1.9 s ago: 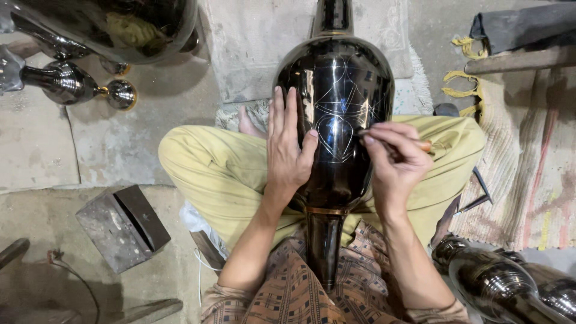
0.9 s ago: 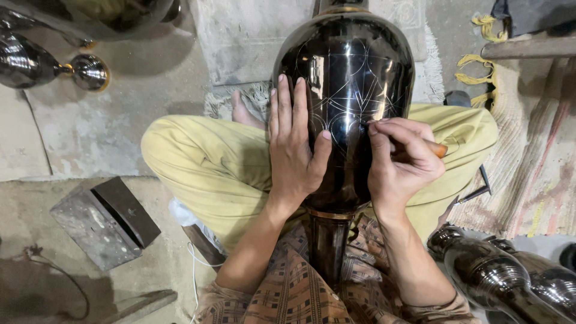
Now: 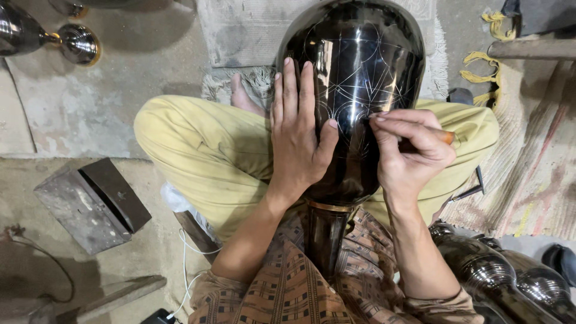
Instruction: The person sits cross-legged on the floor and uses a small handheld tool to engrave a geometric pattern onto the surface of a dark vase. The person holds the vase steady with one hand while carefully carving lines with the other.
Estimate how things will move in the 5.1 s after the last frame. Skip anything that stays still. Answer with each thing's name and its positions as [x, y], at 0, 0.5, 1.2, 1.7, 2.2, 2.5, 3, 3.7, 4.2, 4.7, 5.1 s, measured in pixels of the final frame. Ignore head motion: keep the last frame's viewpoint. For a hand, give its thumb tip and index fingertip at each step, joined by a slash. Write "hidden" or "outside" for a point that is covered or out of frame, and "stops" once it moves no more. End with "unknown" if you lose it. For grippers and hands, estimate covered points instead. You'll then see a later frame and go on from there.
large glossy black engraved vase: [348, 103] [352, 101] [362, 104] [367, 104] [371, 107] [371, 106] [371, 106] [375, 108] stops
orange-handled engraving tool: [416, 129] [419, 125] [422, 124] [427, 127] [429, 128] [429, 127] [430, 131] [439, 94] [441, 89] [443, 89] [447, 97]
left hand: [332, 117]/[304, 64] [334, 120]/[304, 70] [343, 124]/[309, 69] [337, 123]/[312, 67] [341, 125]/[316, 66] [341, 124]/[316, 67] [342, 124]/[316, 64] [347, 122]/[321, 63] stops
right hand: [374, 121]/[380, 120] [378, 120]/[382, 121] [379, 119]/[383, 126] [383, 124]/[387, 129] [387, 128]/[389, 136] [387, 130]/[389, 136] [387, 136]/[392, 146] [395, 107]/[402, 103] [396, 105]/[401, 110] [402, 106]/[404, 111] [405, 110]/[409, 116]

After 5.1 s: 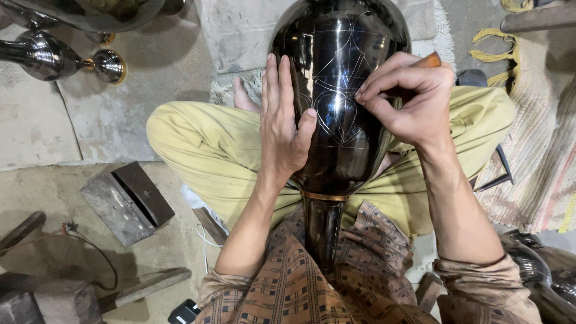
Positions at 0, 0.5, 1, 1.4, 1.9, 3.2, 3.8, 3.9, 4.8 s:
orange-handled engraving tool: [402, 75] [408, 88] [411, 103] [411, 110] [410, 120] [405, 131] [401, 139] [402, 138] [395, 147]
right hand: [365, 93]/[367, 98] [372, 98]/[371, 99] [375, 107]/[375, 108] [371, 108]/[374, 111] [367, 114]/[374, 117] [365, 119]/[370, 126] [361, 126]/[367, 133] [365, 125]/[370, 132] [355, 136]/[360, 142]

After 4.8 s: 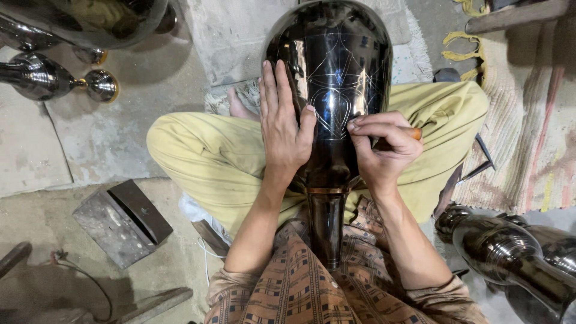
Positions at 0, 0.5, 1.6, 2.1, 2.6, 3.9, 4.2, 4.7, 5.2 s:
large glossy black engraved vase: [328, 95] [332, 93] [342, 99] [345, 98] [331, 89] [326, 82] stops
orange-handled engraving tool: [389, 131] [394, 165] [383, 215] [467, 182] [399, 89] [400, 90] [398, 90] [399, 90] [408, 101]
left hand: [310, 107]/[275, 62] [309, 104]/[278, 56] [314, 60]/[292, 9] [306, 86]/[277, 33] [303, 77]/[278, 28] [305, 77]/[278, 29] [304, 78]/[278, 25] [307, 77]/[279, 29] [307, 76]/[279, 22]
right hand: [350, 124]/[356, 128] [376, 167]/[370, 166] [350, 241]/[370, 217] [427, 200]/[440, 181] [364, 85]/[389, 53] [363, 84]/[367, 81] [360, 88]/[362, 84] [363, 85]/[363, 83] [370, 93]/[376, 88]

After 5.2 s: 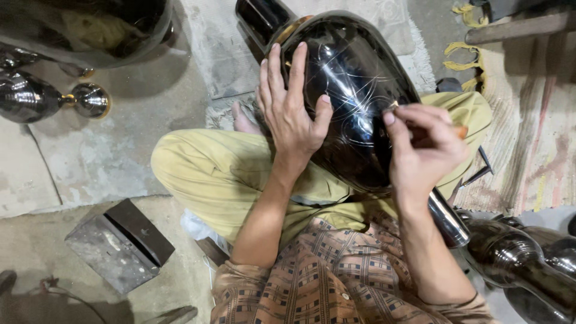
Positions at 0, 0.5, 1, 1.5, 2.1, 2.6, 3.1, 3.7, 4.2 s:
large glossy black engraved vase: [344, 103] [344, 99] [345, 96] [345, 97] [342, 98] [343, 99] [342, 100] [342, 98] [357, 113]
orange-handled engraving tool: [430, 121] [407, 129] [404, 129] [401, 130] [400, 129] [399, 129] [397, 128] [398, 126] [464, 160]
left hand: [326, 97]/[299, 44] [327, 94]/[301, 40] [328, 94]/[302, 44] [326, 94]/[302, 44] [326, 96]/[300, 40] [327, 94]/[301, 44] [326, 96]/[301, 39] [327, 92]/[300, 36] [345, 85]/[329, 31]
right hand: [391, 113]/[398, 109] [371, 114]/[377, 115] [371, 115]/[373, 115] [366, 118]/[368, 118] [365, 117]/[368, 117] [365, 121]/[363, 121] [366, 121]/[362, 119] [364, 120]/[362, 119] [441, 153]/[447, 146]

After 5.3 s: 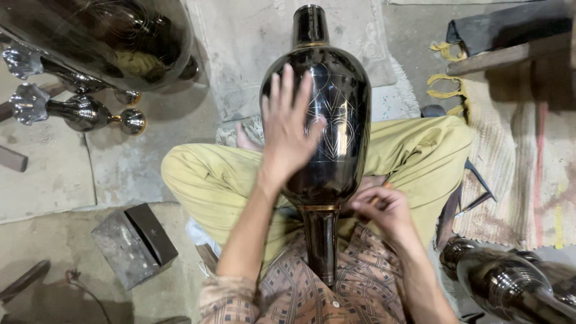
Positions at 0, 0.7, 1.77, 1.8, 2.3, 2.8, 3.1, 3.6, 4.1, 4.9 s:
large glossy black engraved vase: [317, 128] [308, 125] [296, 117] [296, 118] [295, 117] stops
orange-handled engraving tool: [376, 193] [425, 181] [348, 123] [348, 124] [347, 127] [346, 125] [346, 122] [344, 119] [344, 124] [341, 117]
left hand: [323, 120]/[306, 72] [343, 167]/[328, 122] [315, 156]/[263, 119] stops
right hand: [355, 206]/[355, 202] [410, 178]/[412, 173] [318, 121]/[322, 114] [318, 121]/[321, 114] [320, 121]/[321, 119] [318, 123]/[318, 120] [320, 123]/[319, 120] [317, 123]/[317, 120] [315, 121]/[317, 120] [315, 124]/[313, 123]

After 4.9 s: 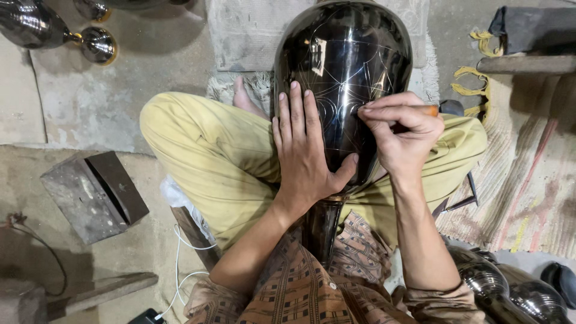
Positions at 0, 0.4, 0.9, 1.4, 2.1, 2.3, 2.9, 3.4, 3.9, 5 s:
large glossy black engraved vase: [341, 97] [343, 98] [343, 99] [347, 100] stops
right hand: [365, 110]/[366, 110] [365, 111]/[366, 111] [368, 110]/[366, 111] [364, 112]/[367, 113] [363, 113]/[365, 116] [362, 119]/[366, 120] [363, 116]/[367, 120] [364, 120]/[367, 122] [366, 123]/[370, 125] [375, 128]/[379, 133]

